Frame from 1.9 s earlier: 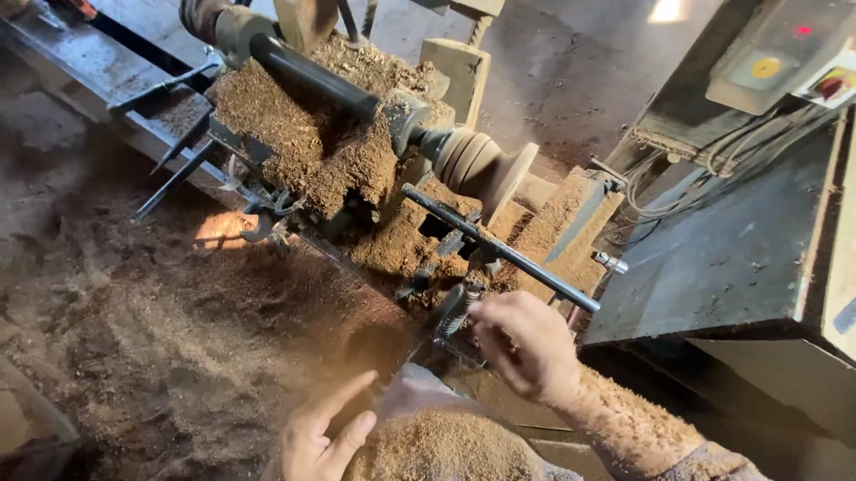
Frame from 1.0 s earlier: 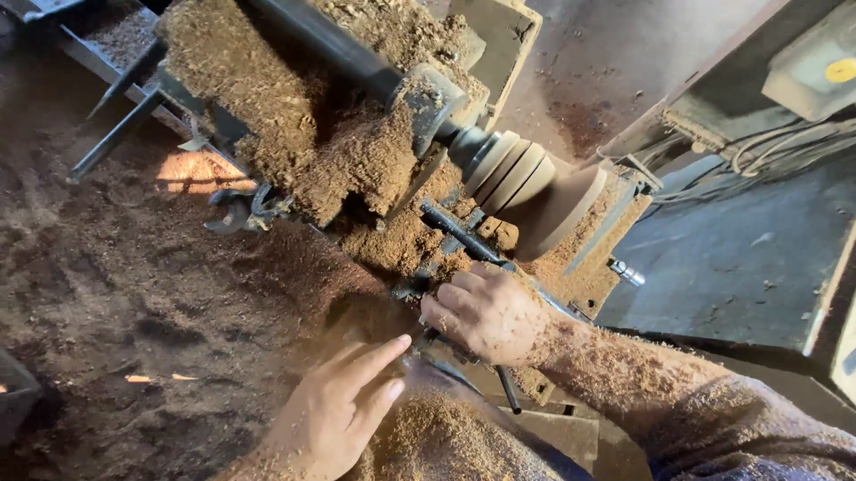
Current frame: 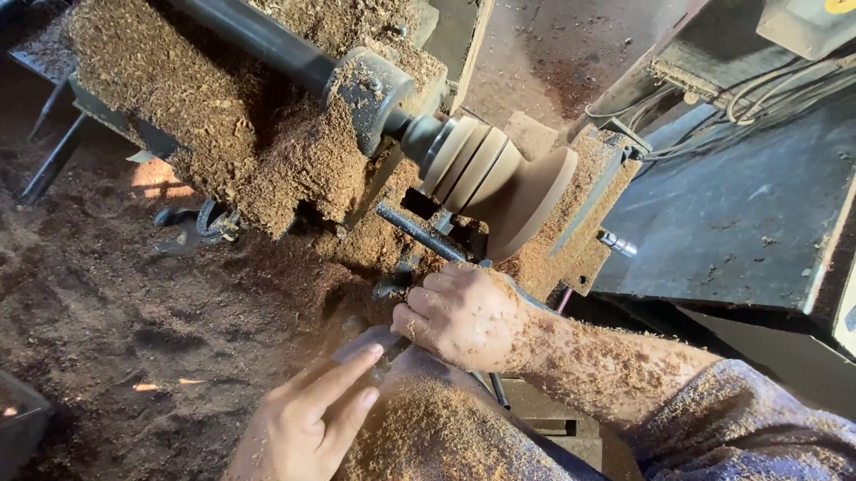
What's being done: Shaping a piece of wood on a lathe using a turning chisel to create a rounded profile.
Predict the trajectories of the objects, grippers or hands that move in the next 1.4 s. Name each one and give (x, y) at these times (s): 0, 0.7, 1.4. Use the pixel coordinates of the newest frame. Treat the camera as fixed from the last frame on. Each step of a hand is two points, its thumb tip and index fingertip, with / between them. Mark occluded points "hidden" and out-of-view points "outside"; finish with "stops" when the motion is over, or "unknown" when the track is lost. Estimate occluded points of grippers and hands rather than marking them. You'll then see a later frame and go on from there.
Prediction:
metal turning chisel: (395, 349) (375, 343) (391, 348)
left hand: (367, 397)/(372, 349) (357, 401)/(354, 349) (366, 400)/(373, 344)
right hand: (400, 304)/(407, 309) (389, 335)/(396, 329) (392, 331)/(405, 326)

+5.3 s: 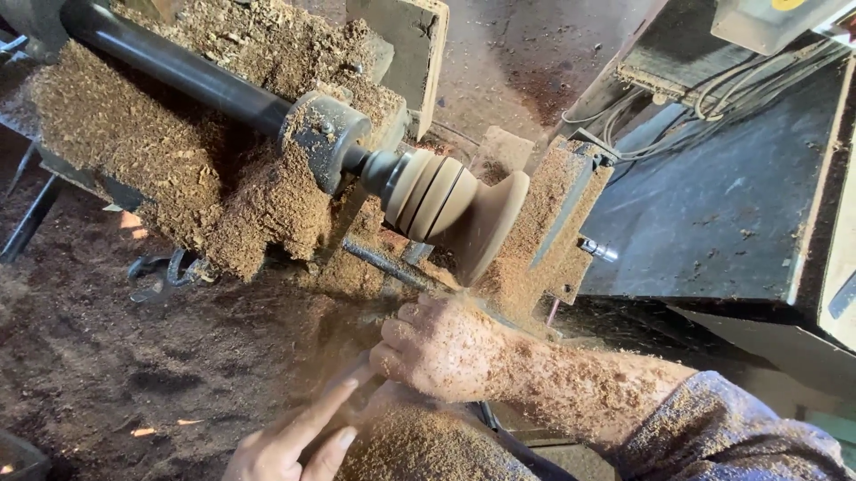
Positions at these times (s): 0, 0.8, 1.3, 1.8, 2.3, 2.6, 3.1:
right hand: (437, 317)/(460, 333) (461, 309)/(438, 311) (479, 315)/(438, 308) (503, 357)/(452, 309) (493, 370)/(449, 299) (506, 356)/(447, 306) (486, 333)/(436, 299)

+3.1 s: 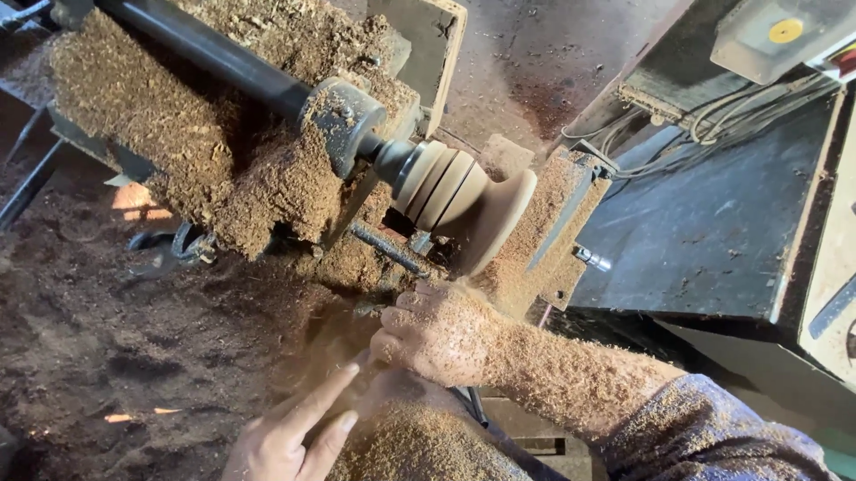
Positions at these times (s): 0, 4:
metal turning chisel: (365, 358) (374, 388)
right hand: (480, 333)/(435, 296) (368, 351)/(382, 348)

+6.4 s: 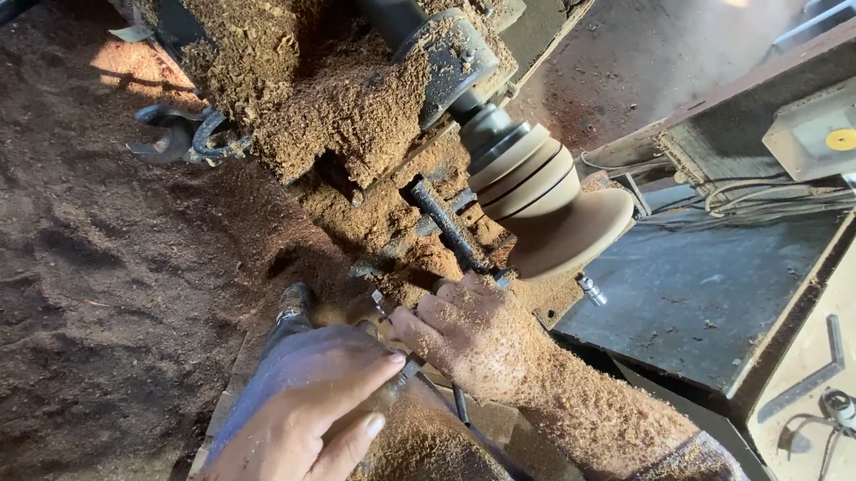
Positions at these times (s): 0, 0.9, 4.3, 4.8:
left hand: (387, 409)/(406, 342) (389, 391)/(408, 339) (377, 403)/(397, 347) (369, 422)/(398, 349)
right hand: (477, 301)/(489, 304) (398, 314)/(397, 302) (441, 324)/(420, 316) (487, 302)/(481, 303)

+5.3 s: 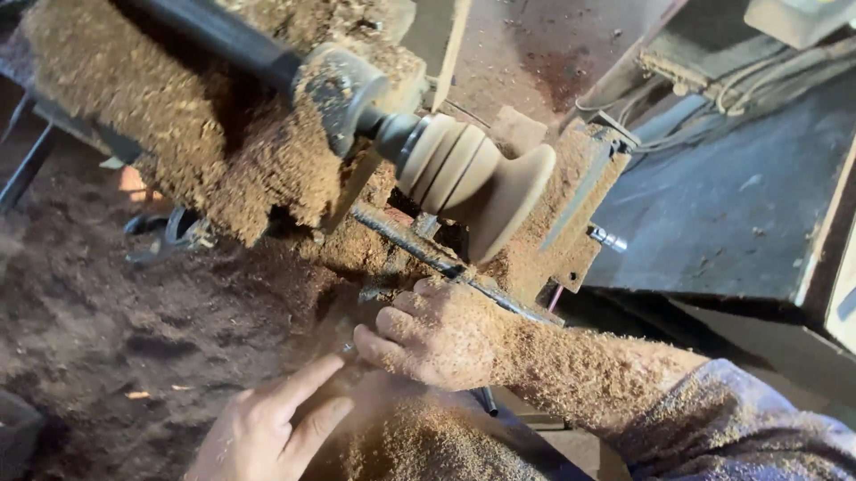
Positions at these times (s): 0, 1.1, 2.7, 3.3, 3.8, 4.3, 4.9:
metal turning chisel: (349, 350) (352, 342) (370, 351) (422, 408) (431, 407) (424, 396) (413, 407)
left hand: (342, 408)/(338, 359) (340, 399)/(339, 350) (358, 428)/(364, 352) (415, 471)/(398, 403) (429, 467)/(411, 404) (415, 447)/(405, 387) (409, 448)/(401, 392)
right hand: (391, 330)/(363, 322) (389, 330)/(364, 311) (504, 368)/(445, 288) (434, 356)/(420, 361) (409, 387)/(421, 376) (417, 367)/(403, 368) (384, 391)/(397, 378)

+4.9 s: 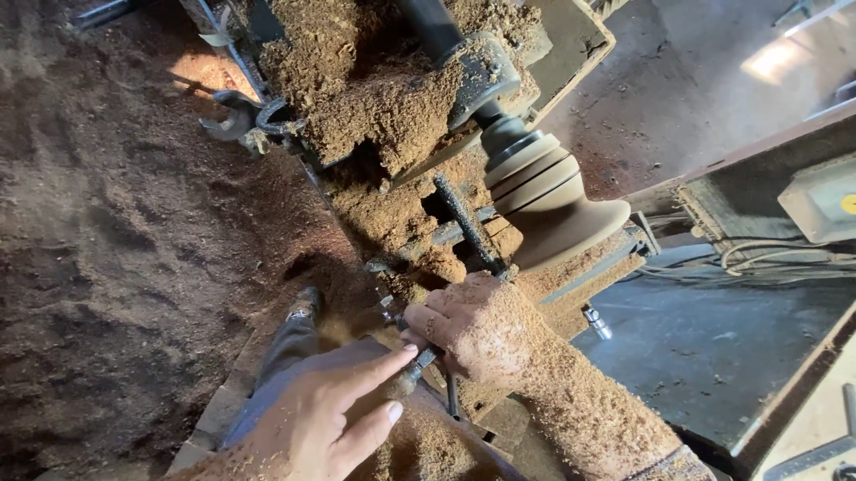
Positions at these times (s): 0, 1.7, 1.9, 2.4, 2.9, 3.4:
metal turning chisel: (423, 361) hidden hidden (369, 222) (441, 193) (448, 200)
right hand: (406, 333)/(420, 329) (626, 225)/(637, 190) (682, 249)/(704, 225) (528, 328)/(546, 348) (533, 329)/(547, 345) (529, 354)/(542, 363)

